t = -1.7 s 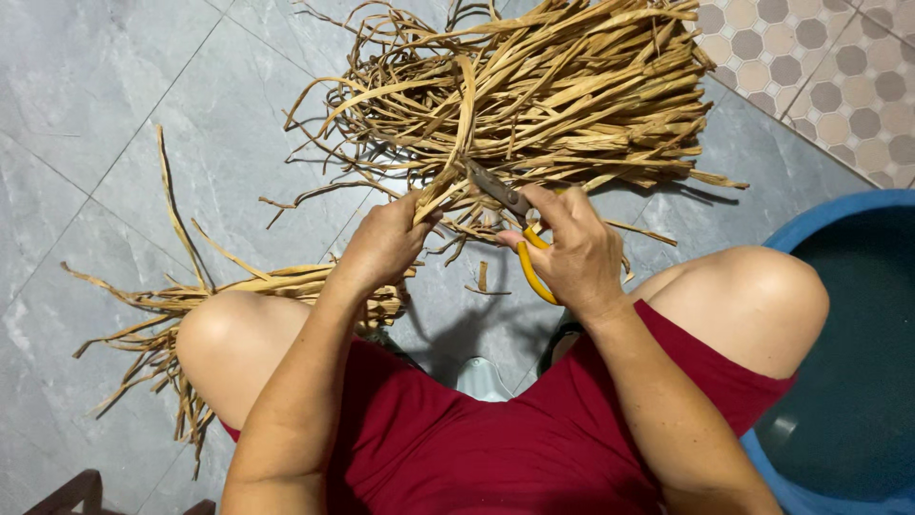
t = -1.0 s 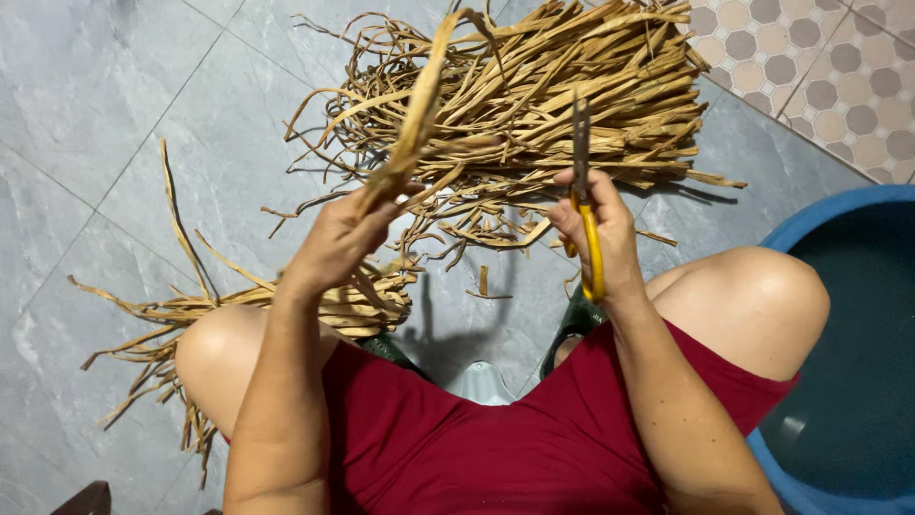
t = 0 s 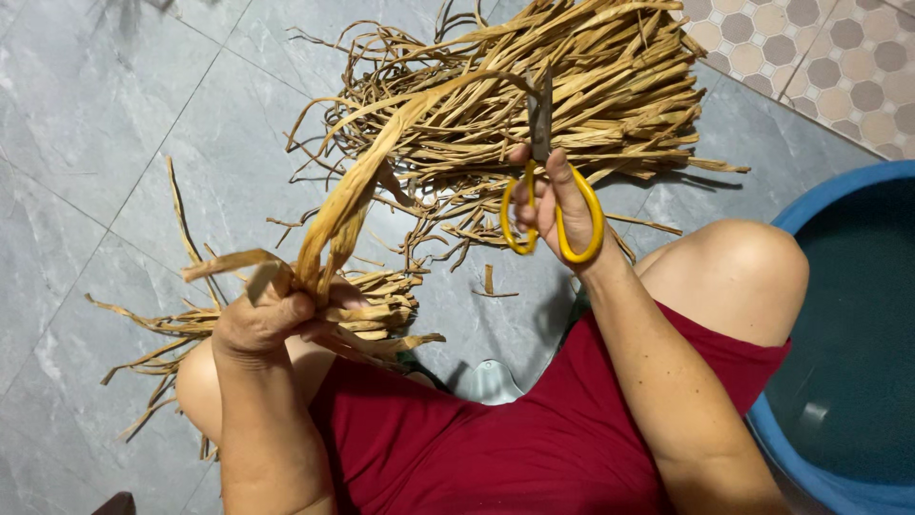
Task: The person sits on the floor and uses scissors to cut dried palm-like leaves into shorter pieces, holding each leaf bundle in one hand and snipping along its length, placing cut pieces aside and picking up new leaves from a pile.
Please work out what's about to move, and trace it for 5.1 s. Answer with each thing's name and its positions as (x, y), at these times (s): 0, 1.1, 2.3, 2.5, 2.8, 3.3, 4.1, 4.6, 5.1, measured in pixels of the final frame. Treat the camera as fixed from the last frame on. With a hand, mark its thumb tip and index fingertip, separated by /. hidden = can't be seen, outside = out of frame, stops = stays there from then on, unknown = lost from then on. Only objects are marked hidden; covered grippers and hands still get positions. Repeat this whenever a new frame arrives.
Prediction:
yellow-handled scissors: (543, 169) (483, 191) (512, 178) (506, 175) (424, 246) (518, 151) (500, 153) (519, 160) (722, 127)
bundle of dried leaves: (315, 269) (268, 265) (246, 271) (236, 241) (326, 230) (491, 211) (68, 336) (273, 324) (280, 316)
left hand: (296, 306)/(338, 292) (247, 292)/(317, 301) (232, 280)/(291, 282) (224, 247)/(278, 243) (283, 193)/(325, 194) (517, 277)/(479, 200) (13, 307)/(57, 319) (321, 302)/(322, 322) (342, 285)/(306, 342)
right hand: (567, 156)/(520, 161) (462, 195)/(454, 181) (489, 189)/(489, 175) (477, 194)/(478, 172) (407, 299)/(408, 231) (473, 169)/(489, 146) (483, 159)/(487, 143) (500, 163)/(508, 150) (720, 126)/(714, 105)

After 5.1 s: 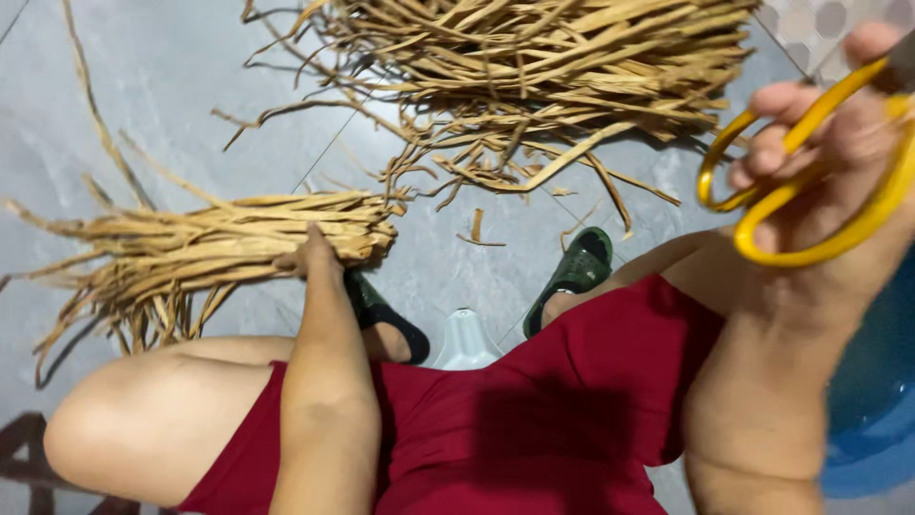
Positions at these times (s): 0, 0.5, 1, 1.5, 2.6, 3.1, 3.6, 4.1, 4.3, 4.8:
yellow-handled scissors: (844, 122) outside outside outside (615, 81) (533, 175) (628, 120) (679, 88) (641, 106) (621, 132)
bundle of dried leaves: hidden hidden outside (518, 12) (584, 66) (493, 102) (474, 99) (508, 142) (528, 137) (515, 129)
left hand: (307, 210)/(260, 269) (382, 92)/(349, 68) (506, 41)/outside (511, 40)/(514, 6) (590, 217)/(570, 181) (506, 60)/outside (489, 47)/(503, 8) (542, 125)/(549, 100) (562, 138)/(560, 111) (539, 112)/(537, 104)
right hand: (851, 122)/(838, 90) outside outside outside/(904, 20) (570, 110)/(601, 45) (504, 199)/(515, 136) (578, 132)/(601, 83) (621, 106)/(653, 58) (591, 126)/(621, 76) (575, 147)/(606, 81)

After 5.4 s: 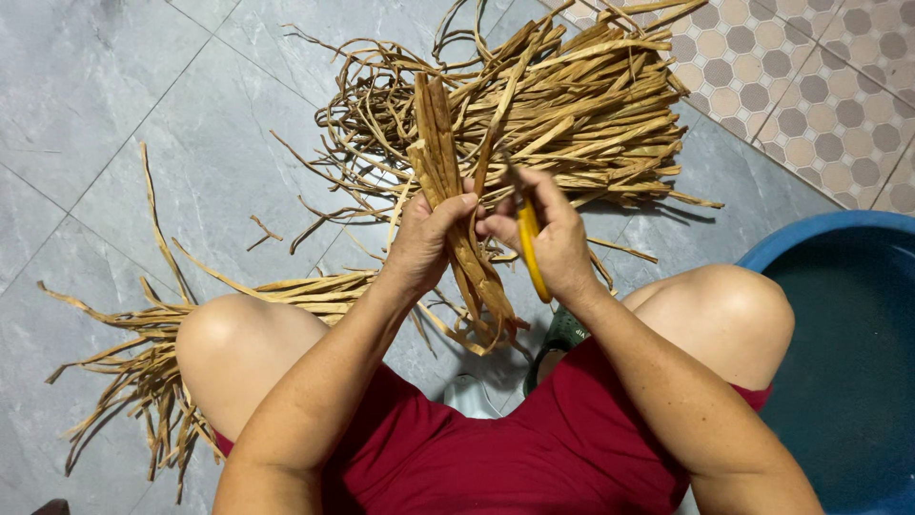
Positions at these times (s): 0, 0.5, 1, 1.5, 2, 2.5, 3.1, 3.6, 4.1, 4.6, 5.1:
yellow-handled scissors: (522, 212) (519, 198) (546, 179) (515, 223) (502, 227) (502, 223) (527, 203) (571, 180) (573, 174) (580, 172) (561, 179)
bundle of dried leaves: (456, 215) (483, 209) (470, 224) (434, 205) (439, 207) (439, 207) (470, 217) (481, 231) (473, 235) (467, 220) (472, 238)
left hand: (466, 197)/(473, 189) (510, 226)/(493, 189) (497, 217)/(498, 207) (456, 183)/(455, 167) (464, 186)/(459, 175) (464, 187)/(461, 180) (489, 202)/(503, 182) (514, 223)/(516, 217) (483, 204)/(487, 221) (477, 206)/(479, 188) (496, 217)/(499, 214)
right hand: (489, 221)/(506, 174) (485, 209)/(509, 165) (512, 197)/(521, 158) (480, 250)/(506, 178) (467, 254)/(490, 187) (472, 238)/(478, 202) (493, 219)/(507, 181) (524, 196)/(552, 151) (537, 204)/(544, 161) (533, 192)/(556, 159) (527, 203)/(543, 164)

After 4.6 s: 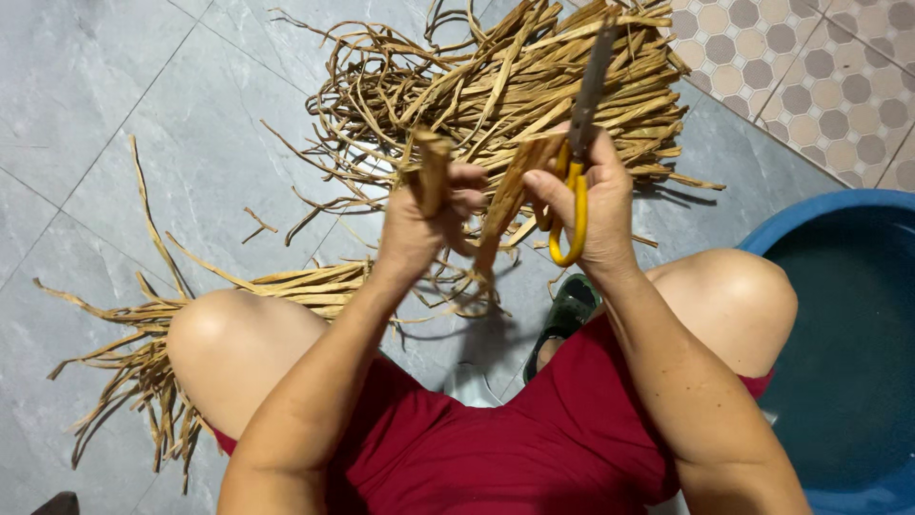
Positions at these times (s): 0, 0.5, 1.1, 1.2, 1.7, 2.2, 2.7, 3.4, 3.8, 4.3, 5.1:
yellow-handled scissors: (575, 154) (556, 162) (507, 213) (505, 213) (507, 207) (535, 181) (549, 179) (545, 178) (511, 218) (512, 221) (516, 208)
bundle of dried leaves: (460, 207) (466, 226) (433, 202) (434, 202) (439, 201) (470, 216) (492, 219) (469, 219) (450, 207) (453, 209) (457, 211)
left hand: (470, 193)/(472, 174) (489, 204)/(493, 200) (455, 171)/(454, 159) (457, 173)/(455, 163) (462, 179)/(460, 172) (491, 197)/(502, 183) (517, 229)/(508, 184) (498, 207)/(489, 196) (473, 184)/(472, 178) (474, 190)/(474, 182) (481, 193)/(480, 196)
right hand: (527, 176)/(550, 142) (521, 188)/(537, 147) (471, 239)/(506, 165) (469, 239)/(502, 165) (472, 226)/(488, 181) (501, 198)/(514, 161) (506, 200)/(530, 156) (506, 201)/(524, 159) (477, 244)/(510, 177) (476, 237)/(502, 181) (482, 226)/(496, 191)

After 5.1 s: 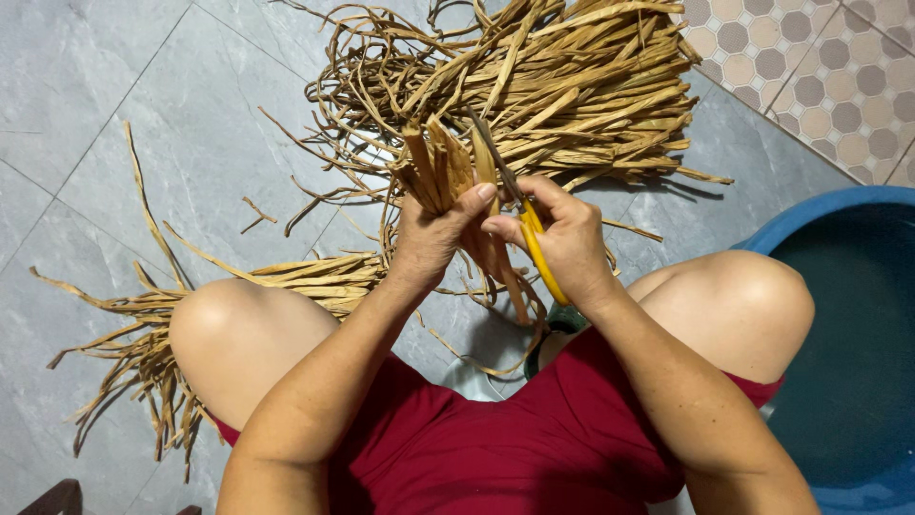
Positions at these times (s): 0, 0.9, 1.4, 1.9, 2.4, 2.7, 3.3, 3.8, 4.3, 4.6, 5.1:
yellow-handled scissors: (522, 207) (559, 166) (566, 172) (557, 170) (568, 165) (550, 178) (506, 213) (516, 208) (534, 192) (555, 166) (554, 170)
bundle of dried leaves: (460, 209) (492, 226) (490, 223) (497, 230) (460, 217) (463, 212) (455, 202) (461, 203) (474, 223) (486, 224) (478, 220)
left hand: (485, 191)/(484, 193) (515, 218)/(521, 195) (518, 212)/(518, 196) (526, 237)/(525, 229) (491, 195)/(486, 198) (488, 186)/(487, 179) (469, 178)/(475, 166) (474, 178)/(485, 179) (503, 200)/(495, 175) (517, 226)/(517, 191) (507, 208)/(504, 192)
right hand: (486, 225)/(501, 189) (517, 190)/(537, 149) (517, 192)/(545, 148) (516, 197)/(539, 149) (527, 196)/(544, 146) (505, 200)/(534, 144) (468, 236)/(508, 168) (482, 221)/(497, 185) (494, 211)/(518, 162) (513, 195)/(526, 152) (513, 191)/(533, 151)

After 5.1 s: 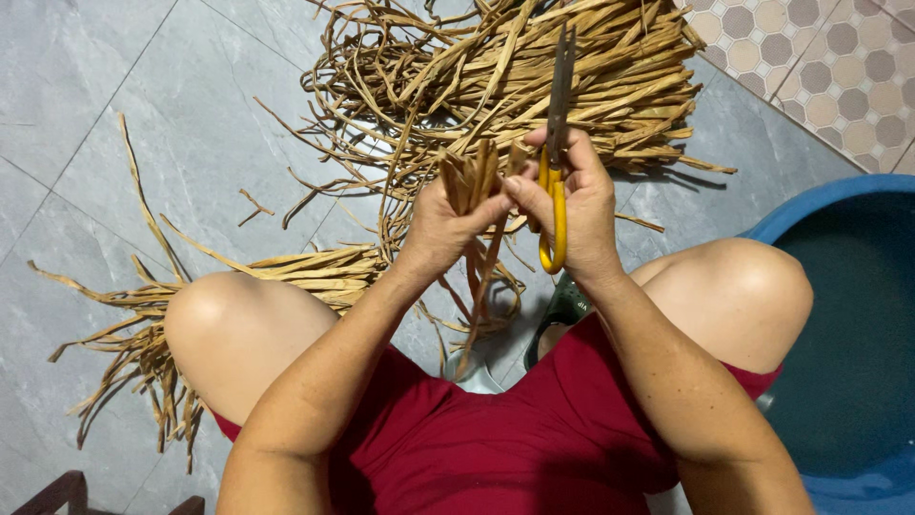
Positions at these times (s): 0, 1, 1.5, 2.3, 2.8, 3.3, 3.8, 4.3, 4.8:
yellow-handled scissors: (553, 160) (519, 201) (551, 170) (535, 193) (509, 208) (515, 196) (515, 177) (532, 159) (484, 152)
bundle of dried leaves: (476, 212) (452, 195) (461, 205) (458, 198) (451, 192) (457, 192) (482, 218) (480, 213) (444, 161)
left hand: (505, 199)/(502, 182) (470, 170)/(468, 160) (492, 190)/(491, 180) (476, 172)/(482, 162) (467, 165)/(470, 159) (473, 164)/(475, 161) (502, 189)/(492, 160) (496, 182)/(497, 153) (461, 139)/(468, 117)
right hand: (511, 182)/(532, 141) (489, 214)/(502, 168) (513, 187)/(531, 139) (495, 207)/(526, 145) (473, 228)/(507, 163) (484, 210)/(497, 178) (478, 197)/(502, 146) (491, 177)/(513, 128) (463, 200)/(471, 122)

